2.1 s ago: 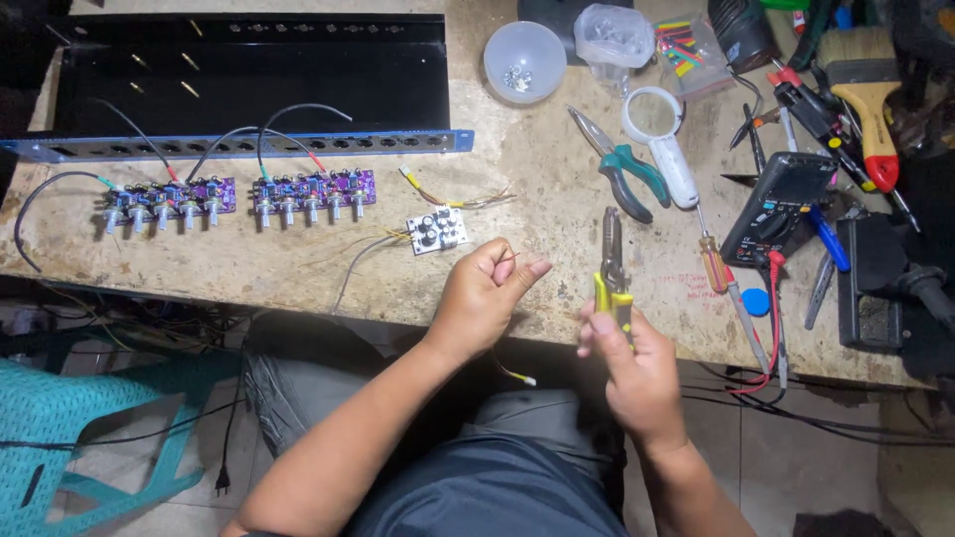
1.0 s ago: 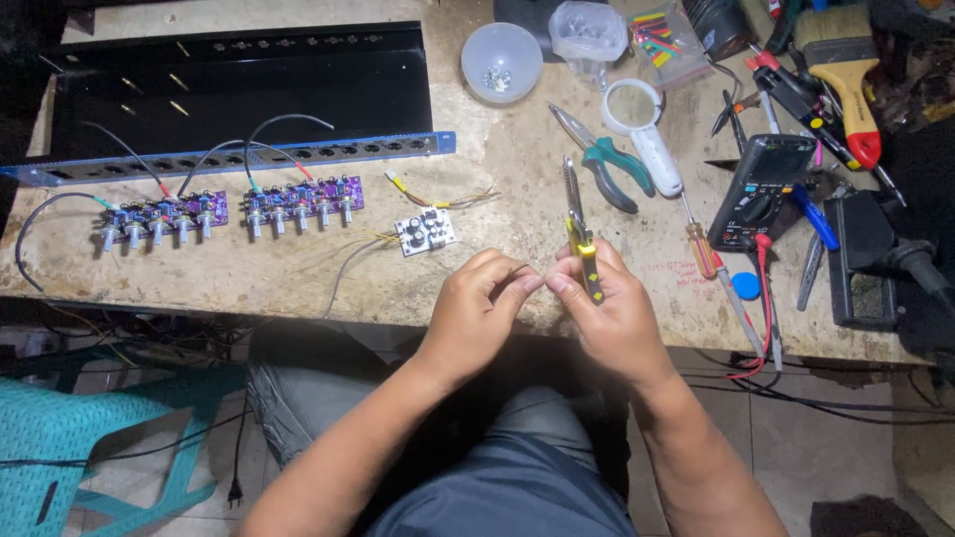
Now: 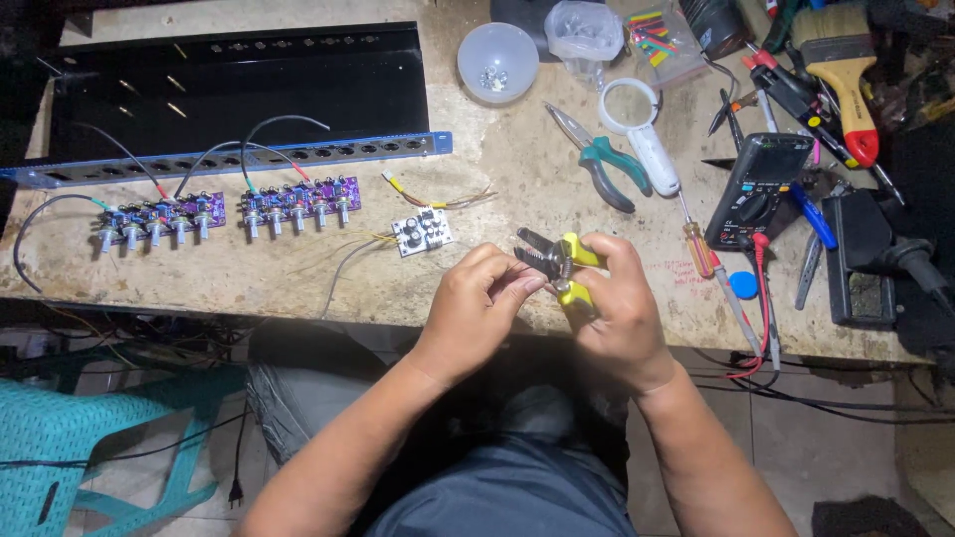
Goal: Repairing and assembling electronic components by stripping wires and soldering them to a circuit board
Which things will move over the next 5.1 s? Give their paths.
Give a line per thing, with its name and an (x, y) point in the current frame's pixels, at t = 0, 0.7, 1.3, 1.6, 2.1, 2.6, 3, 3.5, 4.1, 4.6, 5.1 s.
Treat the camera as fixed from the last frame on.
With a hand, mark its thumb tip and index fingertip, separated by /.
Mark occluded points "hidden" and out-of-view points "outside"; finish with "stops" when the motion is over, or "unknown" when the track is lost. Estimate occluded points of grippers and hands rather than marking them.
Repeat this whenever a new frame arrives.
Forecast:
yellow-handled wire stripper: (560, 263) (563, 217) (568, 220) (581, 220) (552, 290) (552, 290) (553, 290) (554, 294) (537, 296) (588, 249) (539, 257)
thin multi-wire cable with white connector: (525, 277) (518, 257) (498, 262) (498, 265) (487, 249) (488, 251) (491, 253) (488, 254) (492, 252) (491, 261) (506, 282)
left hand: (535, 280)/(528, 280) (522, 263)/(528, 230) (527, 273)/(531, 255) (530, 271)/(532, 262) (517, 238)/(522, 235) (522, 248)/(524, 243) (520, 251)/(523, 244) (521, 251)/(523, 242) (531, 262)/(481, 274) (520, 269)/(478, 284) (529, 304)/(501, 299)
right hand: (552, 283)/(566, 284) (538, 256)/(543, 234) (536, 257)/(540, 255) (550, 263)/(551, 264) (572, 316)/(538, 296) (566, 321)/(536, 312) (557, 325)/(549, 282) (550, 322)/(554, 271) (544, 326)/(543, 353) (542, 290)/(543, 269) (523, 277)/(534, 280)

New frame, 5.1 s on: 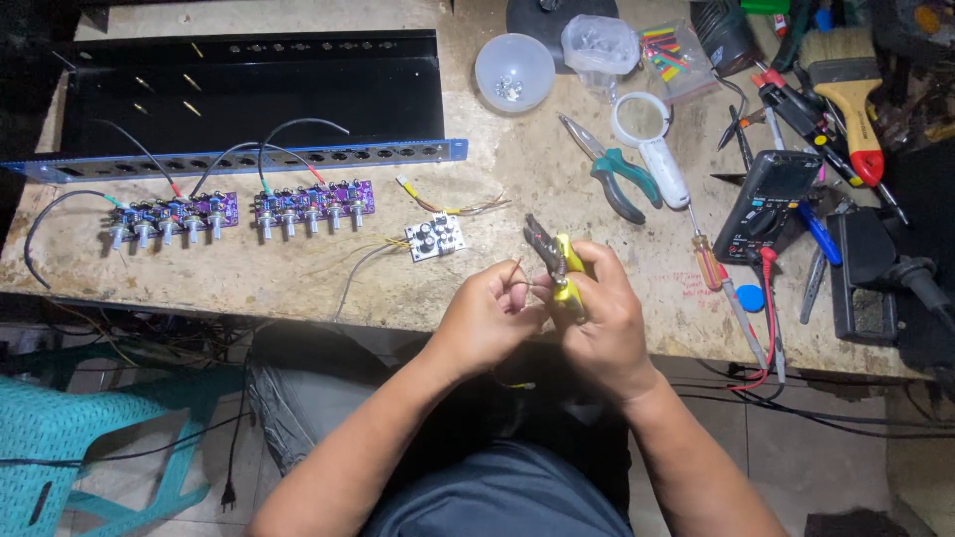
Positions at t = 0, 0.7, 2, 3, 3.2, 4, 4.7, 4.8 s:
yellow-handled wire stripper: (555, 265) (580, 240) (592, 287) (628, 252) (623, 256) (571, 290) (560, 341) (561, 342)
thin multi-wire cable with white connector: (521, 289) (536, 291) (521, 282) (513, 262) (515, 248) (458, 245) (498, 243) (496, 249)
left hand: (542, 312)/(515, 306) (544, 292)/(542, 290) (545, 292)/(541, 293) (516, 260)/(526, 219) (507, 253)/(506, 206) (472, 244)/(428, 205) (503, 247)/(516, 220) (518, 255)/(529, 227)
right hand: (539, 285)/(550, 288) (558, 289)/(553, 298) (569, 296)/(579, 288) (591, 280)/(587, 272) (595, 288)/(583, 283) (600, 307)/(570, 326) (595, 346)/(591, 403) (595, 348)/(586, 403)

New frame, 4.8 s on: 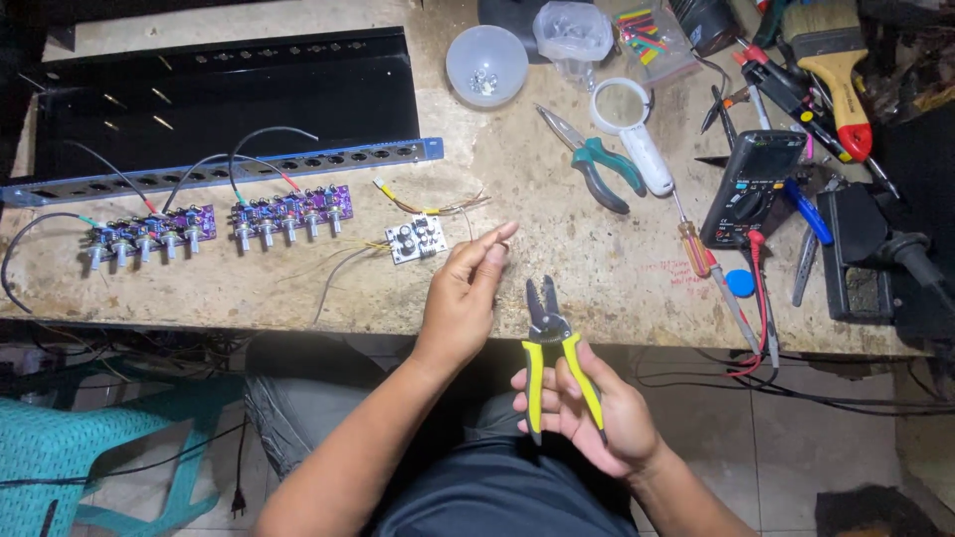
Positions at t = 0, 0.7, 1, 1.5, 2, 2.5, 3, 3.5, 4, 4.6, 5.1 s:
yellow-handled wire stripper: (549, 337) (554, 303) (551, 302) (551, 303) (553, 303) (556, 300) (553, 295) (613, 224) stops
thin multi-wire cable with white connector: (476, 246) (485, 257) (480, 259) (476, 258) (478, 258) (485, 251) (469, 264) (476, 268) (496, 294) stops
left hand: (499, 251)/(510, 222) (522, 269)/(527, 255) (516, 263)/(519, 254) (513, 261)/(518, 253) (514, 263)/(519, 256) (516, 267)/(512, 273) (506, 269)/(446, 303) (491, 288)/(477, 310) (486, 293)/(486, 331) (509, 314)/(508, 306) (511, 312)/(511, 309)
right hand: (583, 341)/(576, 398) (579, 330)/(564, 366) (568, 336)/(555, 364) (553, 337)/(540, 351) (554, 337)/(540, 337) (555, 331)/(548, 328) (552, 331)/(535, 351) (587, 255)/(612, 248) (519, 292)/(513, 292) (536, 288)/(527, 309) (539, 303)/(530, 304)

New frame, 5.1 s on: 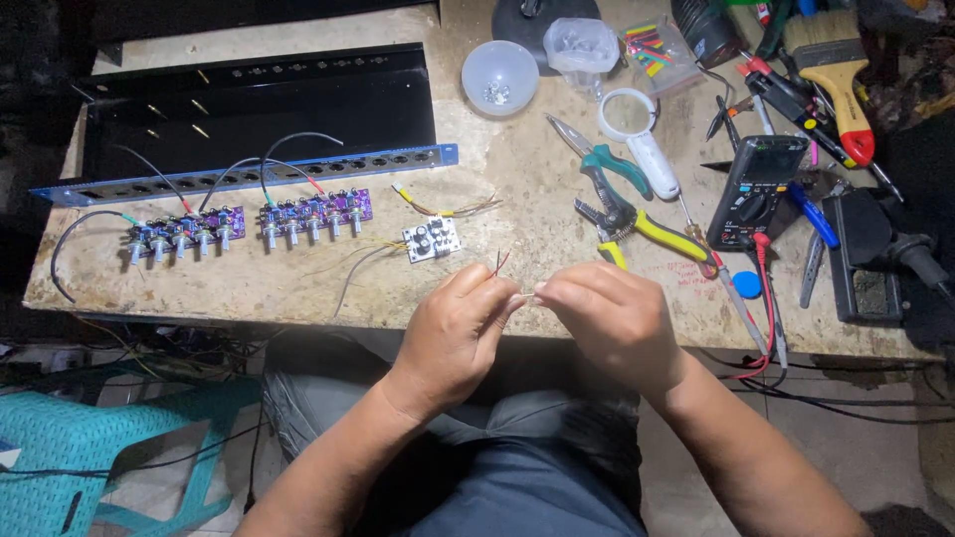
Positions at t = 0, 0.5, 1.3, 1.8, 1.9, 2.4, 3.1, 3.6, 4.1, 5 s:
thin multi-wire cable with white connector: (509, 282) (509, 282) (284, 296) (270, 316) (281, 304) (359, 251) (461, 239) (479, 220) (486, 222) (529, 255)
short piece of solder wire: hidden hidden hidden (428, 382) (436, 378) (523, 181) (527, 212) (500, 206) (520, 204) (520, 204)
left hand: (519, 301)/(519, 300) (519, 302)/(520, 301) (311, 302)/(274, 291) (281, 322)/(297, 314) (295, 310)/(314, 306) (360, 249)/(392, 256) (462, 238)/(479, 255) (474, 218)/(490, 228) (483, 216)/(501, 222) (525, 255)/(531, 266)
right hand: (547, 292)/(537, 293) (552, 293)/(550, 278) (446, 392)/(464, 381) (424, 407)/(419, 404) (434, 408)/(427, 400) (511, 172)/(503, 170) (557, 228)/(531, 206) (512, 210)/(507, 206) (522, 218)/(539, 191) (563, 261)/(559, 263)

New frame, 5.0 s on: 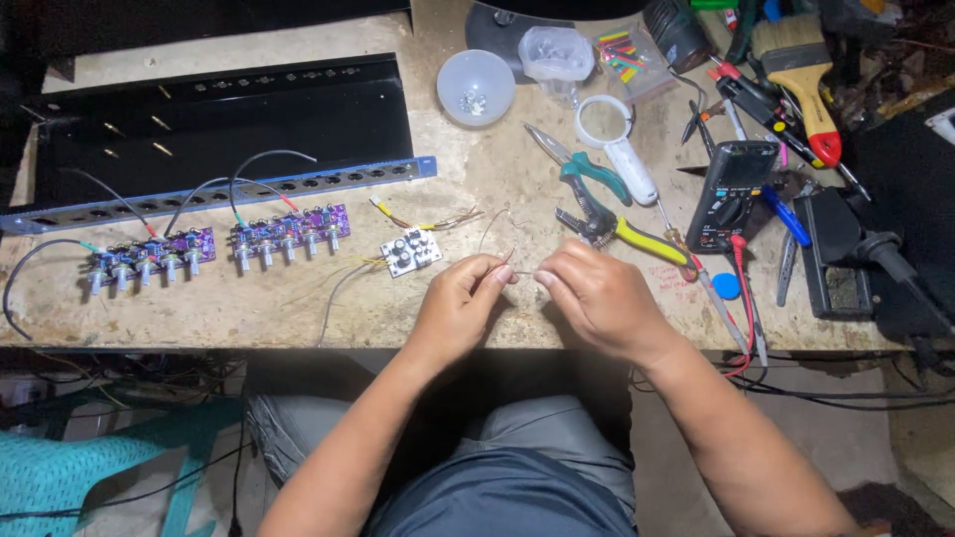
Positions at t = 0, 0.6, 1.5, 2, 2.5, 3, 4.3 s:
thin multi-wire cable with white connector: (512, 267) (513, 238) (508, 242) (501, 237) (497, 226) stops
black soldering iron: (895, 265) (934, 291) outside (772, 358) (629, 288) (640, 274) (624, 281)
left hand: (508, 267)/(514, 278) (515, 238)/(521, 241) (512, 251)/(520, 252) (509, 243)/(509, 249) (511, 229)/(508, 224) stops
right hand: (546, 273)/(542, 274) (910, 269)/(902, 272) (951, 365)/(930, 358) (755, 355)/(767, 333) (621, 289)/(629, 281) (644, 275)/(642, 270) (620, 287)/(631, 280)

